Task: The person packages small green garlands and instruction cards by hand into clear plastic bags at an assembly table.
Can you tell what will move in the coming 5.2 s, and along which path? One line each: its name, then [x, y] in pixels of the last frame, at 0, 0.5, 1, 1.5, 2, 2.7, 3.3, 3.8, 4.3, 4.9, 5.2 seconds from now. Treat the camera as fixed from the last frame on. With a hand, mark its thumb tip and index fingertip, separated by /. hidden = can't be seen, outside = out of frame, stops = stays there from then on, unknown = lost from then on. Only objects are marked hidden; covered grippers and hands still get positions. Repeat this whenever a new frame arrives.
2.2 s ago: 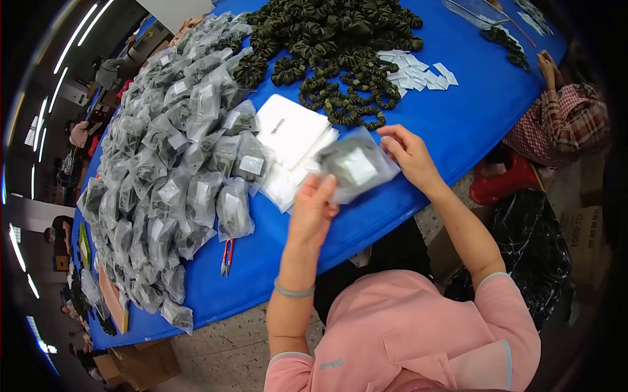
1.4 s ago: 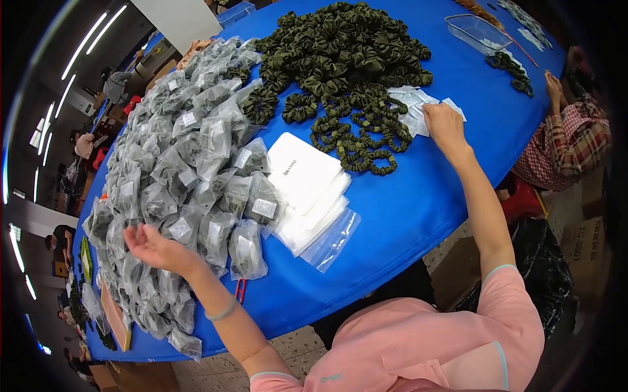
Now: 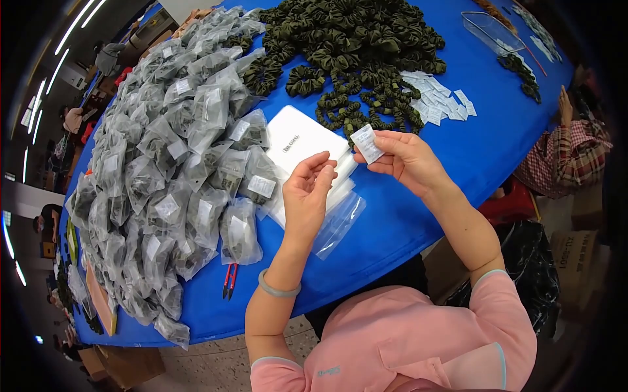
small white packet: [367, 143] [361, 166] [361, 174] [528, 269] hidden hidden hidden hidden hidden hidden hidden
green scrunchie: [305, 81] [305, 81] [305, 81] [305, 81] [305, 81] [305, 81] [305, 81] [298, 81] [372, 88] [466, 196] [410, 234]
left hand: [329, 169]/[325, 157] [344, 169]/[348, 168] [345, 174]/[356, 177] [357, 173]/[366, 175] [347, 194]/[355, 193] [337, 205]/[346, 202] [310, 165]/[307, 161] [306, 178]/[306, 179] [302, 170]/[302, 173] [390, 229]/[389, 228] [388, 232]/[385, 231]
right hand: [376, 138]/[362, 137] [373, 154]/[358, 157] [374, 167]/[360, 161] [523, 265]/[518, 260] [456, 127]/[458, 131] [366, 140]/[362, 131] [368, 108]/[360, 94] [305, 91]/[303, 82] [392, 94]/[382, 82] [480, 216]/[481, 195] [431, 249]/[426, 239]

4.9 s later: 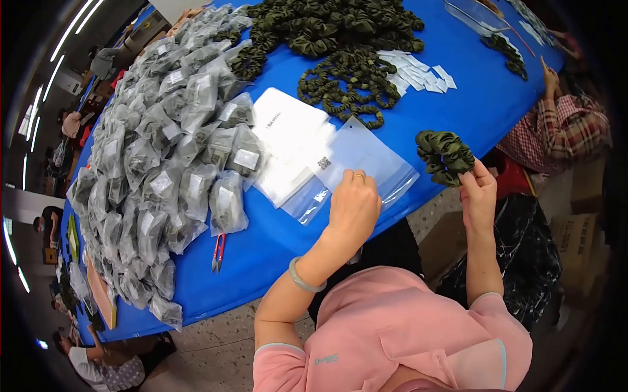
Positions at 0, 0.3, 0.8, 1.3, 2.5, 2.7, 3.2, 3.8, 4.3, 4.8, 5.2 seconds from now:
green scrunchie: [444, 157] [389, 195] [389, 186] [361, 162] [366, 168] [362, 166] [363, 171] [376, 182] [378, 183] [380, 193] [379, 194]
clear plastic bag: [365, 165] [364, 164] [359, 163] [337, 136] [369, 174] [368, 179] [371, 180] [383, 191] [378, 186] [381, 195] [381, 195]
small white packet: hidden hidden [385, 190] [362, 162] [376, 164] [373, 171] [373, 174] [386, 185] [386, 187] [391, 199] [391, 199]
left hand: [368, 189]/[367, 189] [367, 194]/[364, 194] [372, 190]/[369, 189] [327, 178]/[319, 170] [365, 210]/[363, 209] [362, 222]/[363, 230] [360, 215]/[359, 234] [354, 220]/[359, 232] [360, 219]/[364, 212] [359, 205]/[356, 205] [371, 199]/[338, 181]
right hand: [461, 175]/[461, 154] [413, 210]/[405, 198] [391, 208]/[383, 195] [369, 180]/[360, 162] [388, 184]/[390, 168] [398, 204]/[400, 197] [367, 224]/[368, 222] [542, 220]/[541, 212] [410, 213]/[408, 209] [411, 192]/[410, 192] [404, 179]/[406, 169]

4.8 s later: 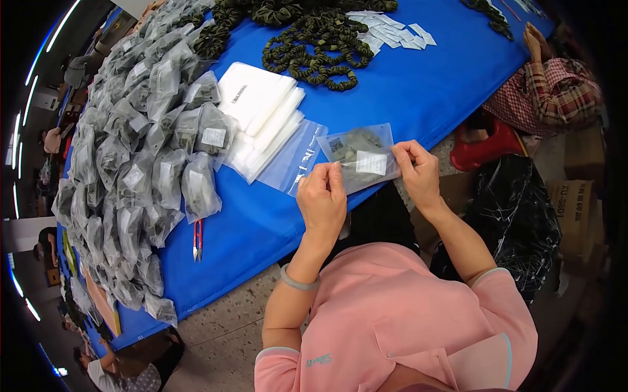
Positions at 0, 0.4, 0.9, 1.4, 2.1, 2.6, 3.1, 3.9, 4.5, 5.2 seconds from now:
green scrunchie: [358, 157] [357, 158] [93, 159] hidden hidden hidden hidden hidden hidden hidden
clear plastic bag: [359, 159] [360, 159] [93, 159] [60, 211] hidden hidden hidden hidden hidden hidden
green scrunchie: [212, 40] [212, 40] [212, 40] [212, 40] [209, 41] [272, 43] [342, 115] [362, 89] [345, 176] [312, 137]
clear plastic bag: hidden hidden hidden hidden hidden hidden hidden [289, 99] [308, 124] [291, 101]
small white packet: hidden hidden hidden [356, 16] [272, 47] [317, 16] hidden hidden [343, 176] hidden
left hand: [336, 172]/[333, 172] [347, 163]/[311, 148] [78, 179]/[70, 188] [51, 204]/[46, 225] [210, 59]/[209, 57] [256, 62]/[257, 56] [307, 128]/[308, 118] [279, 115]/[276, 118] [322, 157]/[320, 159] [278, 137]/[275, 135]
right hand: [394, 154]/[392, 153] [384, 140]/[386, 129] [312, 34]/[311, 29] [367, 14]/[360, 8] [281, 53]/[273, 42] [327, 24]/[322, 16] [362, 124]/[350, 108] [376, 111]/[373, 82] [369, 178]/[354, 163] [333, 145]/[315, 132]

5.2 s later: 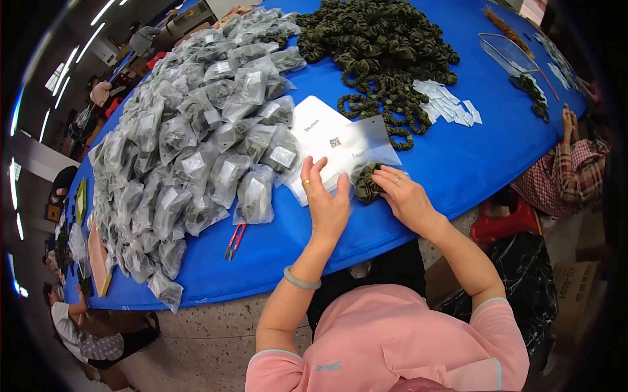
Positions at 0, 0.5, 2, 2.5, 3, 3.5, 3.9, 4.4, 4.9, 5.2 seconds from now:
green scrunchie: [369, 183] [373, 186] [385, 188] [387, 189] [387, 190] [393, 195] [395, 194] [394, 200] [398, 200] [399, 199]
clear plastic bag: [361, 149] [380, 142] [388, 193] [390, 198] [390, 195] [397, 207] [398, 201] [398, 201] [403, 202] [404, 199]
small white packet: hidden hidden [397, 185] [398, 183] [398, 186] [403, 190] [403, 191] [407, 198] [410, 200] [413, 198]
left hand: [346, 176]/[342, 173] [370, 156]/[369, 155] [398, 221]/[395, 226] [386, 231]/[379, 246] [381, 229]/[385, 244] [381, 237]/[381, 245] [381, 236]/[393, 220] [376, 219]/[374, 227] [384, 210]/[366, 198] [391, 211]/[365, 188]
right hand: [385, 194]/[374, 180] [390, 193]/[380, 178] [404, 222]/[421, 188] [419, 211]/[424, 199] [389, 240]/[390, 239] [541, 249]/[543, 243] [442, 230]/[431, 216] [427, 209]/[426, 213] [440, 198]/[444, 194] [436, 198]/[435, 193]

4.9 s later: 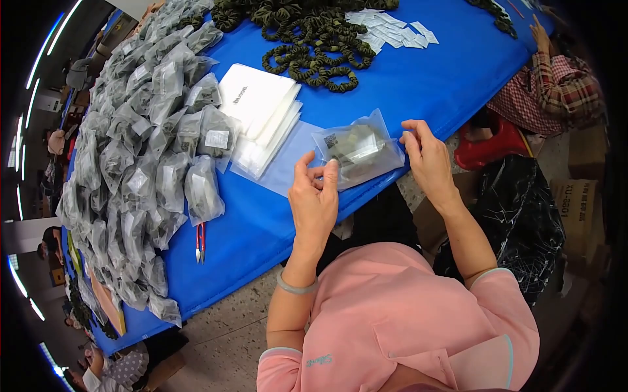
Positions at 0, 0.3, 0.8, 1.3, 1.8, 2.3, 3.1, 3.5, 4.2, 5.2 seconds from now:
green scrunchie: [355, 149] [357, 146] [349, 148] [92, 150] [79, 183] hidden hidden hidden hidden hidden
clear plastic bag: [358, 151] [360, 147] [351, 149] [92, 150] [79, 183] hidden hidden hidden hidden hidden
green scrunchie: hidden hidden hidden hidden hidden hidden hidden hidden [424, 50] [440, 123]
small white packet: hidden hidden hidden hidden [390, 23] [287, 41] hidden hidden hidden hidden
left hand: [337, 167]/[313, 157] [346, 166]/[310, 146] [340, 167]/[311, 143] [87, 175]/[75, 180] [85, 190]/[73, 205] [86, 134]/[62, 145] [261, 104]/[258, 95] [264, 114]/[259, 105] [251, 111]/[251, 113] [352, 158]/[351, 156]
right hand: [404, 136]/[408, 130] [399, 137]/[397, 130] [373, 166]/[375, 129] [394, 41]/[393, 34] [388, 26]/[393, 27] [298, 42]/[296, 37] outside outside [436, 62]/[439, 44] [452, 147]/[455, 116]

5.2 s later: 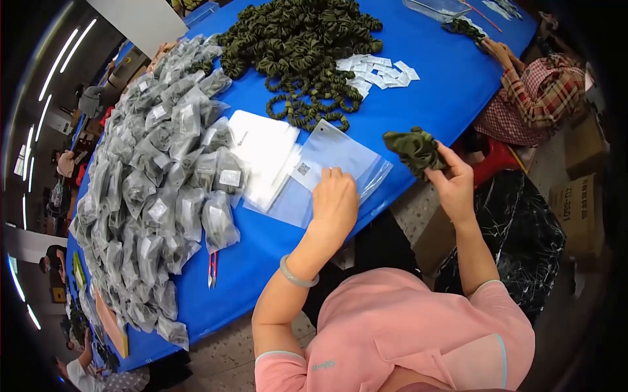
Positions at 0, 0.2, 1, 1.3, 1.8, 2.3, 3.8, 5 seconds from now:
green scrunchie: [416, 152] [371, 185] [352, 192] [352, 189] [351, 176] [340, 167] [358, 180] [342, 182]
clear plastic bag: [341, 165] [341, 167] [322, 162] [326, 164] [353, 174] [345, 176] [360, 184] [347, 182]
small white packet: hidden hidden [342, 174] [349, 174] [359, 167] [349, 154] [375, 172] [358, 170]
left hand: [346, 191]/[344, 189] [348, 194]/[346, 194] [340, 188]/[336, 183] [349, 186]/[339, 172] [349, 197]/[331, 186] [346, 216]/[343, 221] [347, 214]/[351, 208] [335, 187]/[328, 173]
right hand: [428, 171]/[429, 144] [397, 192]/[390, 169] [361, 191]/[352, 175] [373, 177]/[371, 162] [381, 183]/[383, 171] [373, 176]/[375, 165] [397, 209]/[389, 206] [379, 159]/[375, 162]

